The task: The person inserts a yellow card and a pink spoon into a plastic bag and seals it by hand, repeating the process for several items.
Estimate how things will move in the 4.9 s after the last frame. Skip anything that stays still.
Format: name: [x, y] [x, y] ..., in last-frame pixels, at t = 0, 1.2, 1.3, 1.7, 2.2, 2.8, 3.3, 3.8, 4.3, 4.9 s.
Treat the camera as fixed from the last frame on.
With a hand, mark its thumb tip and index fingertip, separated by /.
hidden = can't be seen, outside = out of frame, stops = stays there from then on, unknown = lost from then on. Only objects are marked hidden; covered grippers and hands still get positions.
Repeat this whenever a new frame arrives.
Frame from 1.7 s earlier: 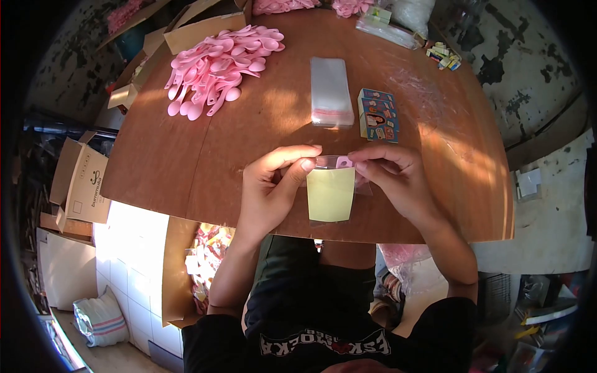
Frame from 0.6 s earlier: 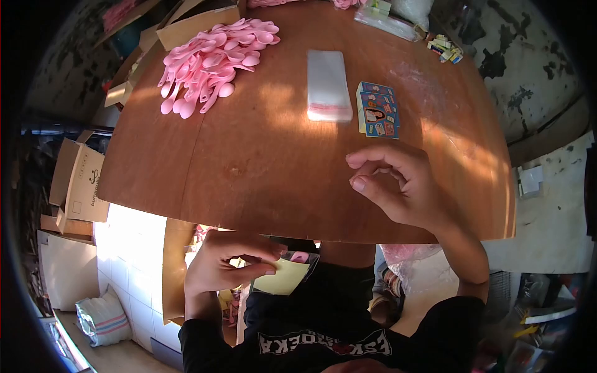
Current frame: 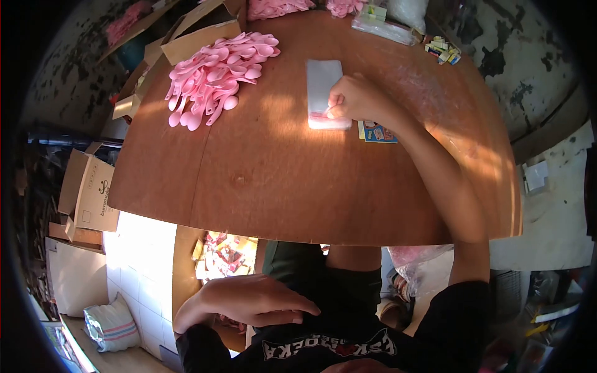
clear plastic bag: [326, 93] [327, 91] [328, 91] [320, 141] [294, 181] [297, 179] [303, 191] [310, 200] [291, 203] [263, 199]
yellow card with blue printed front: hidden hidden hidden hidden [375, 114] [377, 111] [331, 152] [311, 208] [288, 211] [257, 212]
left hand: [297, 319]/[313, 308] [315, 137]/[325, 117] [315, 136]/[324, 118] [311, 156]/[317, 114] [297, 181]/[296, 168] [298, 171]/[305, 163] [319, 184]/[321, 181] [327, 185]/[332, 177] [317, 198]/[314, 160] [278, 207]/[271, 177]
right hand: [335, 113]/[335, 106] [337, 92]/[336, 95] [335, 90]/[334, 93] [339, 150]/[342, 150] [383, 144]/[383, 131] [387, 113]/[387, 107] [370, 132]/[370, 126] [336, 188]/[328, 176] [324, 201]/[313, 187] [268, 55]/[264, 49]

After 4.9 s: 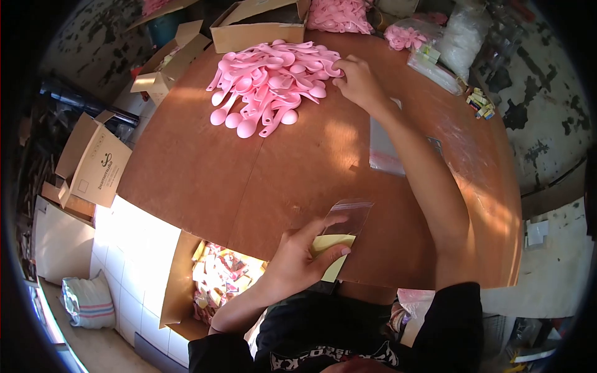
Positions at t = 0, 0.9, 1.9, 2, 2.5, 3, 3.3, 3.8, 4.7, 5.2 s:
clear plastic bag: [336, 242] [335, 243] [388, 252] [388, 250] [394, 248] [397, 248] [403, 250] [403, 255] [401, 270] [413, 267]
yellow card with blue printed front: [330, 256] [332, 259] [386, 271] [387, 269] [392, 267] [394, 271] [401, 273] [395, 278] [398, 287] [400, 292]
pink plastic spoon: hidden [384, 212] [428, 225] [429, 220] [447, 207] [432, 226] [442, 229] [420, 245] [404, 278] [416, 274]
left hand: [347, 251]/[344, 219] [348, 252]/[340, 221] [401, 262]/[406, 229] [398, 254]/[401, 233] [400, 244]/[401, 237] [405, 240]/[407, 222] [407, 229]/[413, 224] [403, 225]/[412, 212] [388, 267]/[399, 254] [405, 253]/[413, 229]
right hand: [338, 76]/[335, 69] [410, 236]/[411, 232] [438, 220]/[441, 170] [438, 216]/[446, 167] [455, 203]/[476, 163] [438, 220]/[456, 188] [449, 217]/[460, 198] [429, 232]/[434, 221] [431, 243]/[435, 243] [437, 246]/[445, 243]

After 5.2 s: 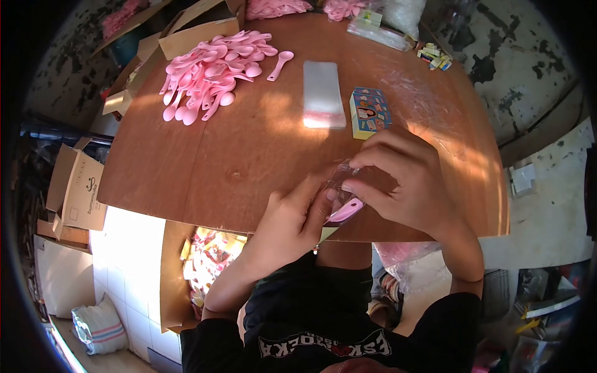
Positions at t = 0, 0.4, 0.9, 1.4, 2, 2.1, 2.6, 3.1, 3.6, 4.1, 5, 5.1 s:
clear plastic bag: [338, 203] [342, 209] [344, 208] [317, 182] [333, 181] [366, 147] [324, 164] [319, 170] [315, 183] [316, 188] hidden hidden
yellow card with blue printed front: [327, 232] [329, 234] [331, 236] [313, 219] [332, 204] [353, 168] [323, 184] [319, 191] [314, 199] [315, 202] hidden hidden
pink plastic spoon: [344, 212] [346, 216] [347, 220] [327, 194] [346, 179] [382, 148] [335, 154] [328, 159] [322, 166] [323, 169] hidden hidden
left hand: [328, 190]/[334, 166] [334, 202]/[340, 174] [337, 204]/[347, 177] [291, 174]/[291, 138] [317, 169]/[323, 150] [307, 181]/[300, 134] [334, 186]/[316, 130] [302, 153]/[302, 134] [290, 153]/[294, 140] [290, 162]/[299, 155] [238, 252]/[237, 244] [225, 270]/[223, 253]
right hand: [358, 175]/[365, 170] [352, 182]/[357, 175] [360, 175]/[357, 170] [461, 79]/[448, 70] [348, 163]/[346, 140] [382, 132]/[385, 117] [352, 126]/[347, 101] [341, 147]/[332, 141] [340, 152]/[330, 144] [342, 160]/[334, 158] [339, 145]/[333, 133] [339, 119]/[334, 116]

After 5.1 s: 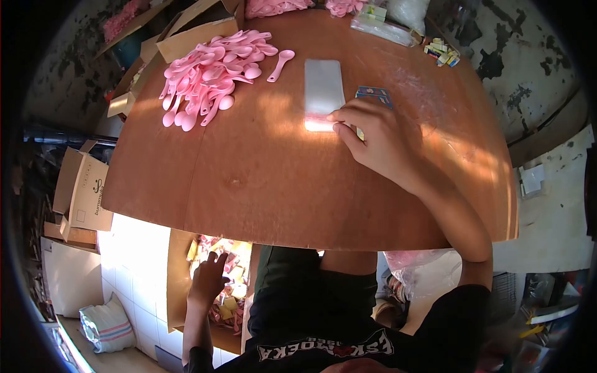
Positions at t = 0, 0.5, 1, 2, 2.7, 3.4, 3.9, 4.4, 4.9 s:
pink plastic spoon: [281, 65] [281, 65] [281, 65] [281, 65] [281, 65] [281, 65] [275, 65] [286, 108] [321, 134]
clear plastic bag: [324, 94] [324, 94] [319, 144] [310, 180] [302, 186] [279, 208] [263, 199] [268, 196] [302, 201]
yellow card with blue printed front: hidden hidden hidden [343, 134] [311, 177] [287, 223] [266, 226] [270, 223] [302, 228]
left hand: [229, 275]/[226, 258] [297, 225]/[303, 205] [307, 161]/[308, 121] [313, 184]/[315, 161] [316, 183]/[317, 158] [308, 205]/[295, 161] [280, 205]/[265, 168] [280, 201]/[266, 165] [317, 207]/[302, 165]
right hand: [341, 124]/[335, 120] [325, 98]/[325, 97] [327, 140]/[322, 134] [385, 124]/[387, 116] [340, 162]/[335, 152] [311, 203]/[289, 191] [277, 70]/[270, 64] [293, 111]/[289, 105] [324, 131]/[343, 77]

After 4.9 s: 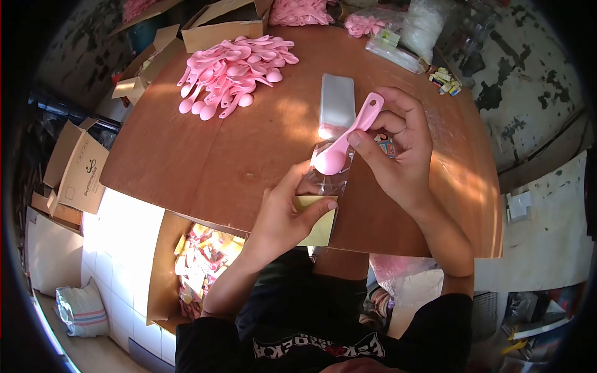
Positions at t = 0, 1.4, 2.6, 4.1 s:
pink plastic spoon: [349, 136] [346, 228] [394, 167] [341, 173]
clear plastic bag: [321, 194] [344, 222] [397, 167] [330, 184]
yellow card with blue printed front: [314, 221] hidden hidden [327, 199]
left hand: [330, 203]/[322, 164] [318, 232]/[330, 219] [356, 207]/[324, 132] [314, 166]/[315, 159]
right hand: [353, 134]/[373, 93] [370, 201]/[371, 198] [414, 144]/[411, 134] [353, 167]/[345, 157]

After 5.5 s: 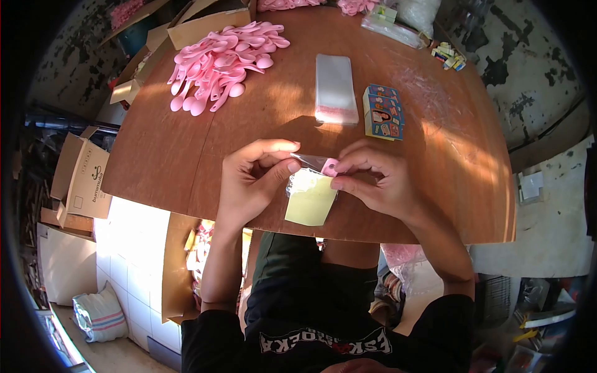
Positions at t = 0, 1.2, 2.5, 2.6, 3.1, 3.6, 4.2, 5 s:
clear plastic bag: hidden [338, 87] [335, 86] [328, 117] [315, 138] [323, 150] [316, 175] [264, 179]
yellow card with blue printed front: [384, 112] [384, 112] hidden hidden [387, 112] [371, 116] [317, 185] [254, 194]
left hand: [296, 168]/[295, 148] [256, 271]/[258, 256] [316, 117]/[316, 95] [321, 137]/[328, 122] [308, 144]/[310, 133] [318, 154]/[318, 135] [327, 166]/[332, 148] [274, 181]/[258, 139]
right hand: [335, 185]/[338, 169] [456, 336]/[452, 311] [352, 106]/[355, 104] [356, 129]/[349, 129] [395, 145]/[393, 126] [411, 117]/[407, 112] [348, 168]/[340, 154] [275, 112]/[270, 102]

